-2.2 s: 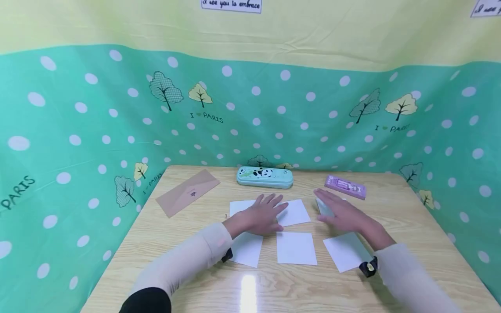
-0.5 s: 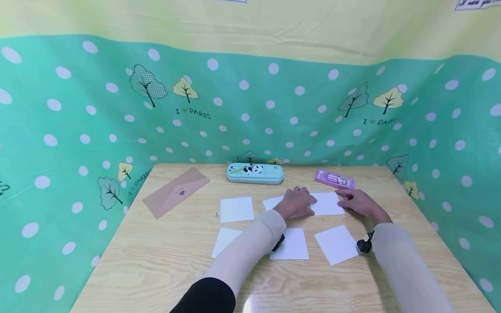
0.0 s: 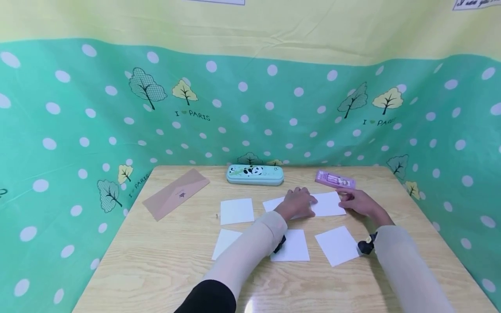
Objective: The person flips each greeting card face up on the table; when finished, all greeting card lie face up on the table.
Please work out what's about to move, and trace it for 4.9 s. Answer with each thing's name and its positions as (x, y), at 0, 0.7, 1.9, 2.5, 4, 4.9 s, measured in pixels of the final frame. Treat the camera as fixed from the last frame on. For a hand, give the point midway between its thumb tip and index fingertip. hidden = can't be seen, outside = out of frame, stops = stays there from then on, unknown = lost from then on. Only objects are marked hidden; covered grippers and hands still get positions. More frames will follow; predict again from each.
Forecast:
white greeting card with plum blossoms: (327, 203) (329, 202) (344, 201) (341, 205) stops
left hand: (315, 210) (311, 199) (332, 202) (328, 210) (332, 237) (333, 265)
right hand: (337, 198) (342, 203) (356, 201) (352, 203) (356, 208) (349, 239)

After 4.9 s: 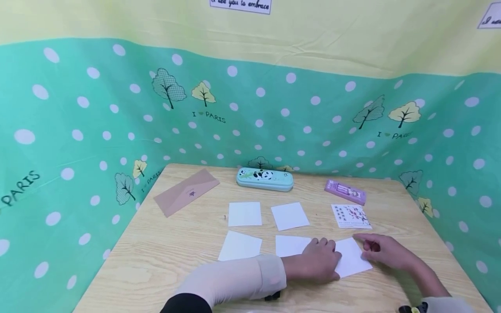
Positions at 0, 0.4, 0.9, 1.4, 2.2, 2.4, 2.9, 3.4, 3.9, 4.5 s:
white greeting card with red calligraphy: (349, 256) (350, 258) (350, 258) (351, 259) (352, 259) (351, 254) (356, 234) (359, 236) (365, 241) (368, 245)
left hand: (339, 272) (339, 275) (339, 275) (339, 275) (337, 268) (334, 250) (335, 234) (342, 241) (350, 249) (354, 256)
right hand: (356, 248) (356, 250) (353, 248) (356, 251) (358, 248) (361, 245) (377, 234) (372, 238) (377, 242) (380, 246)

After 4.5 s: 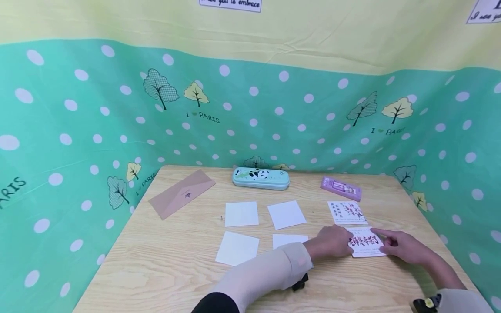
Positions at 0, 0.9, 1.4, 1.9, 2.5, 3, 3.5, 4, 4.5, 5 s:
left hand: (350, 253) (350, 256) (352, 253) (332, 228) (284, 217) (274, 221) (274, 222) (274, 224) (276, 222) (271, 219)
right hand: (376, 242) (376, 245) (376, 241) (360, 214) (317, 203) (297, 207) (294, 207) (294, 206) (299, 206) (304, 205)

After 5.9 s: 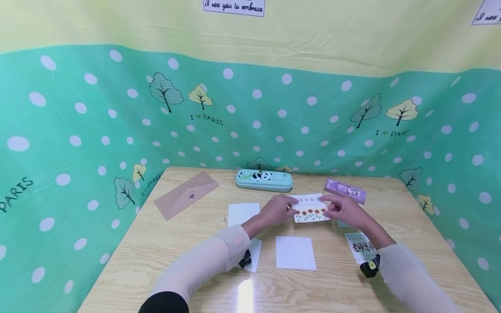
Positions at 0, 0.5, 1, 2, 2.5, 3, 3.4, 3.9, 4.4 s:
white greeting card with sunflowers: (309, 209) (317, 218) stops
left hand: (296, 209) (303, 218) (304, 218) (302, 219) (292, 221) (283, 243) (280, 255) (279, 255) (280, 251)
right hand: (321, 208) (325, 213) (323, 215) (322, 216) (318, 218) (309, 235) (306, 247) stops

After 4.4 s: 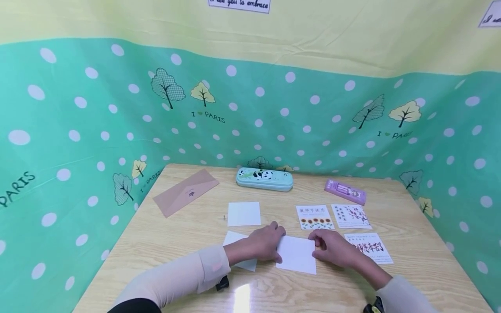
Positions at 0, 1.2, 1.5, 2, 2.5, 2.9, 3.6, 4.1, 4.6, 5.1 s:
white greeting card with sunflowers: (297, 255) (307, 217) (309, 223) (320, 238) (329, 249) (329, 249) (330, 249) (326, 247) stops
left hand: (280, 251) (293, 222) (295, 223) (306, 238) (315, 250) (314, 250) (314, 250) (299, 237) (244, 218) (229, 214)
right hand: (308, 250) (317, 221) (319, 223) (328, 236) (335, 247) (334, 248) (334, 250) (326, 233) (290, 226) (260, 217)

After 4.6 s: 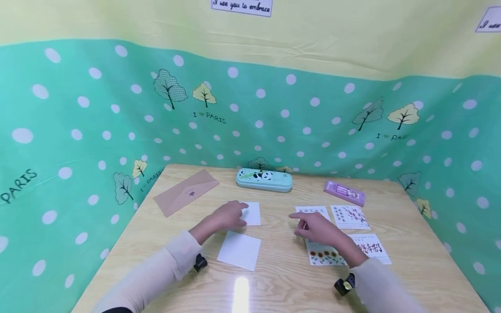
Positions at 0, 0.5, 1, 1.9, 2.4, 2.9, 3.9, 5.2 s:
white greeting card with sunflowers: (247, 214) (247, 214) (244, 214) (247, 215) (247, 212) (258, 192) (275, 217) (278, 221)
left hand: (244, 218) (229, 214) (230, 215) (232, 214) (233, 209) (240, 199) (262, 215) (266, 221)
right hand: (290, 226) (260, 217) (255, 212) (258, 213) (260, 209) (272, 188) (282, 216) (284, 221)

